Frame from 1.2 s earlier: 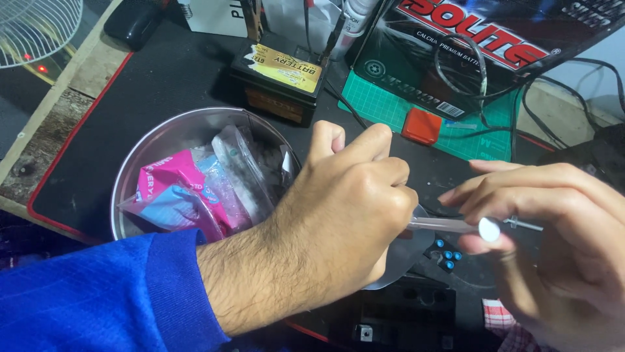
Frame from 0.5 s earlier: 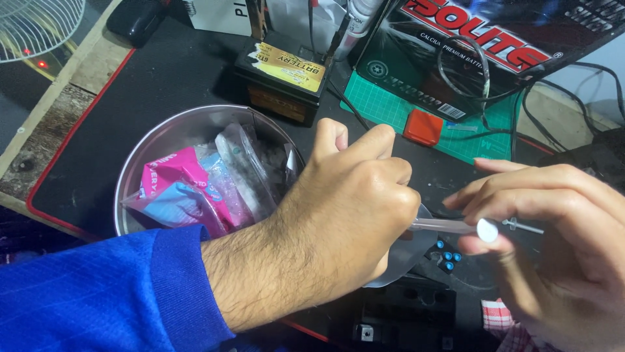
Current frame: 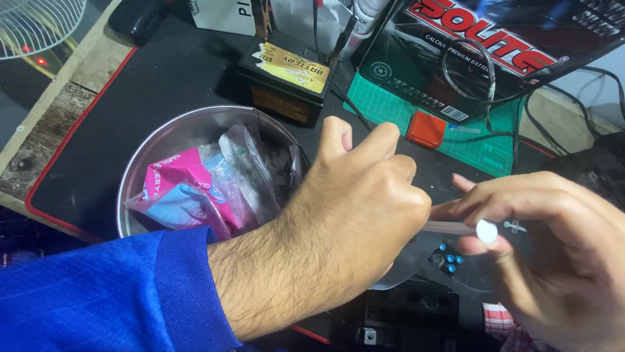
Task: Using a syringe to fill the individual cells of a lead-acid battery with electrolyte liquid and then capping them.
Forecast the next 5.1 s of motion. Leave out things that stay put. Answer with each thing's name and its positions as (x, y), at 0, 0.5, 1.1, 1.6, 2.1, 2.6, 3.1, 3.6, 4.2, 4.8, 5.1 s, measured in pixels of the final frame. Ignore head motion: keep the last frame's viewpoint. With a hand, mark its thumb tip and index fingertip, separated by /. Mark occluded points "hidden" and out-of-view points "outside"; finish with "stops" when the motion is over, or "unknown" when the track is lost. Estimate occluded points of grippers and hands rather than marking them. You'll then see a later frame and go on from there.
large clear syringe with white plunger and blue needle hub: (436, 227) (436, 231) (439, 226) (429, 231) (441, 239) (429, 236) (433, 229) (432, 231) (435, 234) (460, 239) (541, 254)
left hand: (377, 219)/(386, 229) (380, 228)/(387, 229) (403, 258)/(400, 256) (395, 333)/(391, 254) (407, 252)/(418, 220) (402, 236)/(413, 233) (375, 238)/(395, 240) (383, 242)/(396, 237) (371, 256)/(400, 235) (390, 248)/(399, 239) (411, 250)/(404, 245)
right hand: (472, 235)/(474, 222) (476, 243)/(486, 227) (462, 225)/(488, 216) (465, 236)/(474, 224) (485, 243)/(490, 228) (465, 239)/(477, 226) (466, 226)/(486, 221) (485, 225)/(490, 220) (467, 237)/(484, 226) (541, 238)/(530, 225) (623, 253)/outside

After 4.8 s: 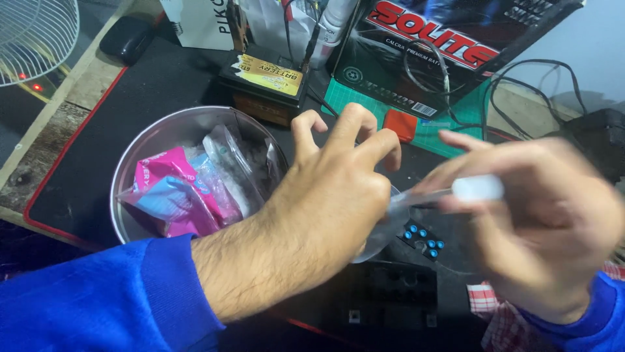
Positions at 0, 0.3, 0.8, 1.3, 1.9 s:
large clear syringe with white plunger and blue needle hub: (410, 199) (465, 197) (544, 227) (584, 296) outside
left hand: (363, 225)/(370, 216) (377, 221)/(368, 215) outside outside (362, 343)/(332, 274)
right hand: (471, 188)/(465, 182) (519, 184)/(543, 166) outside unknown

